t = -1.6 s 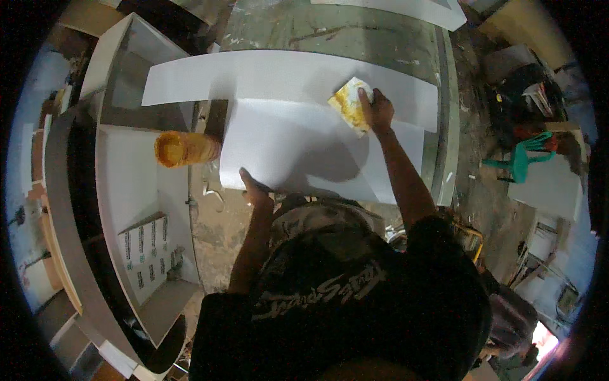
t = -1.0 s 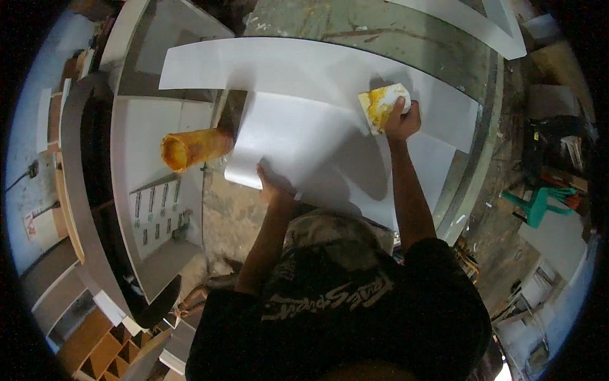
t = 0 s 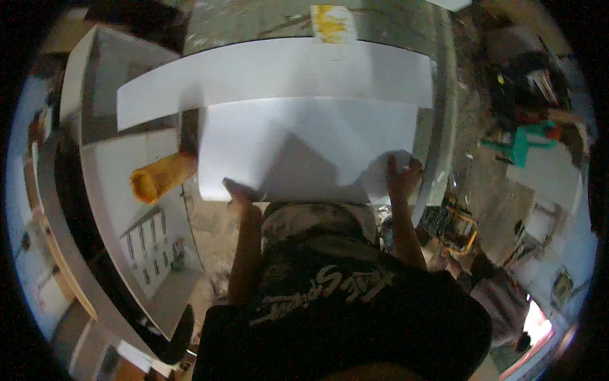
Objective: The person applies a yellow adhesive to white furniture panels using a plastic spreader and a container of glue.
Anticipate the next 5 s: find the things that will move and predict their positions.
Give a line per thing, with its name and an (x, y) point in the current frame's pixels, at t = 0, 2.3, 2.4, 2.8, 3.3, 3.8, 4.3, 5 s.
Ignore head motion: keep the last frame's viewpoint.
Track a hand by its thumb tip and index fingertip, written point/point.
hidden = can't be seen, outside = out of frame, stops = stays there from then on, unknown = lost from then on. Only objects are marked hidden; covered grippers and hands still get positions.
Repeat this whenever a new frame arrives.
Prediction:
long narrow white panel: (278, 69) (278, 69) (278, 69) (278, 69) (278, 69) (252, 69) (251, 70) (258, 60)
left hand: (224, 182)/(235, 178) (229, 175)/(236, 167) (218, 167)/(237, 165) (222, 171)/(240, 169) (228, 170)/(244, 172) (225, 170)/(236, 172) (230, 169)/(233, 178) (237, 164)/(217, 200)
right hand: (396, 155)/(416, 159) (371, 178)/(369, 185) (372, 177)/(371, 186) (355, 147)/(392, 134) (327, 95)/(291, 47) (317, 80)/(285, 28) (305, 95)/(271, 48) (308, 77)/(260, 37)

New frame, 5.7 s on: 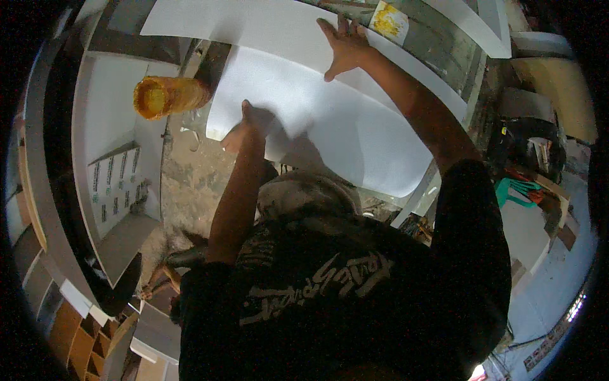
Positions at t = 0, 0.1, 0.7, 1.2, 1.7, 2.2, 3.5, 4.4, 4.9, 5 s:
white glue-stained spreader card: (389, 22) (389, 22) (389, 22) (389, 22) (389, 22) (389, 22) (389, 22) (477, 165) (415, 256) (411, 249)
yellow glue container: (170, 96) (170, 96) (170, 96) (170, 96) (170, 96) (170, 96) (170, 96) (315, 124) (381, 212) (377, 202)
wide white laminate sheet: (319, 119) (319, 119) (318, 115) (324, 118) (322, 113) (327, 109) (355, 166) stops
left hand: (254, 103)/(241, 115) (258, 99)/(251, 109) (236, 122)/(239, 125) (235, 107)/(253, 104) (238, 101)/(259, 96) (232, 99)/(254, 99) (204, 103)/(185, 110) (278, 134)/(315, 95) (354, 211)/(380, 188) (350, 202)/(375, 178)
right hand: (333, 73)/(321, 20) (331, 75)/(319, 21) (349, 84)/(362, 62) (374, 168)/(386, 186) (377, 166)/(386, 178) (384, 162)/(387, 176) (346, 31)/(377, 20) (471, 169)/(482, 171) (409, 260)/(415, 260) (404, 253)/(409, 253)

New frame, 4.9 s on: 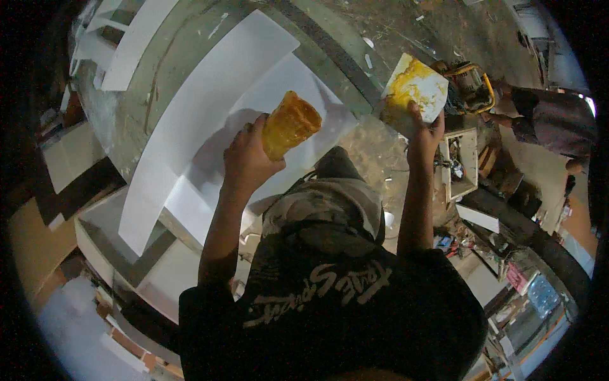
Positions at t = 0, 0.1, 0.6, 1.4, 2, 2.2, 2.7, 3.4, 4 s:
white glue-stained spreader card: (415, 92) (402, 94) (373, 79) (362, 83) (356, 80) (355, 78) (352, 73) (350, 72) (344, 69)
yellow glue container: (285, 129) (277, 129) (267, 117) (261, 118) (259, 113) (259, 113) (257, 110) (252, 107) (248, 105)
left hand: (282, 159)/(266, 116) (272, 158)/(257, 116) (263, 148)/(247, 109) (257, 146)/(246, 107) (255, 138)/(244, 100) (256, 137)/(245, 99) (252, 134)/(243, 96) (246, 130)/(240, 93) (240, 129)/(236, 91)
right hand: (415, 104)/(425, 96) (401, 107)/(410, 99) (376, 92)/(379, 85) (365, 92)/(367, 85) (359, 88)/(362, 81) (359, 85)/(362, 77) (356, 81)/(358, 76) (352, 79)/(356, 74) (346, 78)/(349, 74)

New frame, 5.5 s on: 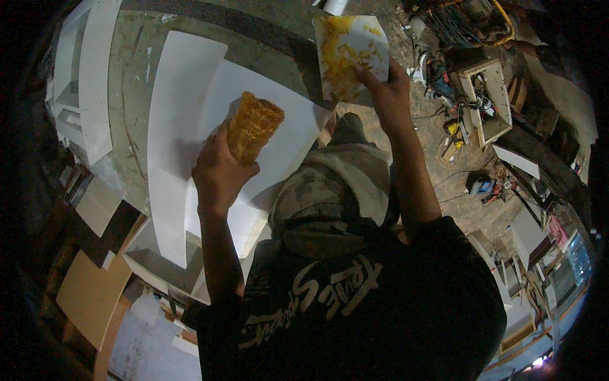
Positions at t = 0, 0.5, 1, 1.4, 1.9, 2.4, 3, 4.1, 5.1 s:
white glue-stained spreader card: (350, 57) (356, 57) (339, 74) (287, 134) (216, 241) (188, 238) (177, 265) (192, 291) (275, 203)
yellow glue container: (251, 130) (248, 144) (234, 188) (223, 241) (218, 275) (207, 290) (202, 299) (196, 300) (200, 268)
left hand: (250, 165)/(228, 123) (253, 178)/(228, 138) (246, 209)/(225, 179) (240, 249)/(217, 231) (237, 270)/(216, 254) (228, 280)/(207, 267) (217, 294)/(202, 293) (214, 282)/(200, 282) (212, 254)/(211, 240)
right hand: (358, 68)/(360, 55) (361, 68)/(364, 58) (343, 85)/(346, 70) (292, 145)/(295, 122) (225, 250)/(216, 235) (191, 243)/(188, 227) (178, 282)/(165, 265) (208, 300)/(197, 293) (301, 207)/(270, 205)

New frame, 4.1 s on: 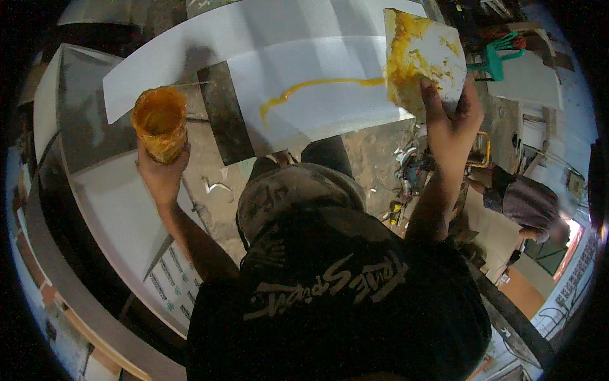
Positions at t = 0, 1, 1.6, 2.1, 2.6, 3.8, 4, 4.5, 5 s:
white glue-stained spreader card: (424, 63) (400, 113) (419, 87) (416, 88) (426, 90) (432, 137) (424, 161) (397, 65) (359, 69)
yellow glue container: (161, 125) (193, 107) (208, 95) (216, 95) stops
left hand: (186, 145)/(160, 128) (197, 119)/(214, 104) (223, 94)/(193, 96) (234, 105)/(193, 106) (210, 161)/(195, 168) (221, 155)/(212, 152) (234, 148)/(218, 149) (252, 146)/(225, 143) (253, 145)/(228, 142)
right hand: (429, 86)/(434, 70) (419, 128)/(399, 110) (433, 99)/(418, 83) (426, 102)/(415, 86) (433, 98)/(423, 85) (433, 144)/(424, 138) (428, 165)/(427, 159) (413, 73)/(402, 64) (374, 72)/(360, 65)

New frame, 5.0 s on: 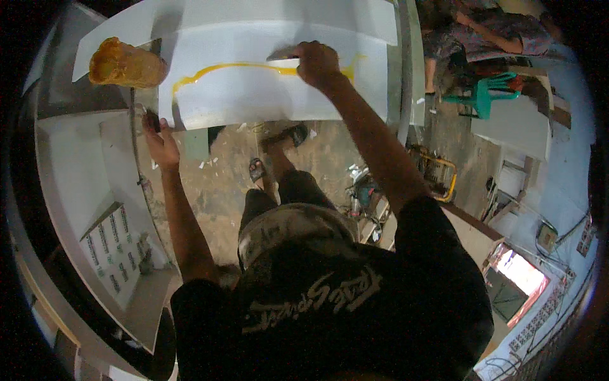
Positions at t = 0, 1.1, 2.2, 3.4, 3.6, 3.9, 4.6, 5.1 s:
white glue-stained spreader card: (288, 57) (349, 112) (225, 59) (327, 126) (322, 109) (293, 54) (300, 51) (303, 112)
right hand: (304, 61)/(291, 53) (369, 129)/(353, 116) (237, 69)/(226, 61) (349, 140)/(334, 129) (346, 122)/(334, 107) (319, 65)/(303, 51) (325, 63)/(309, 52) (322, 125)/(313, 116)

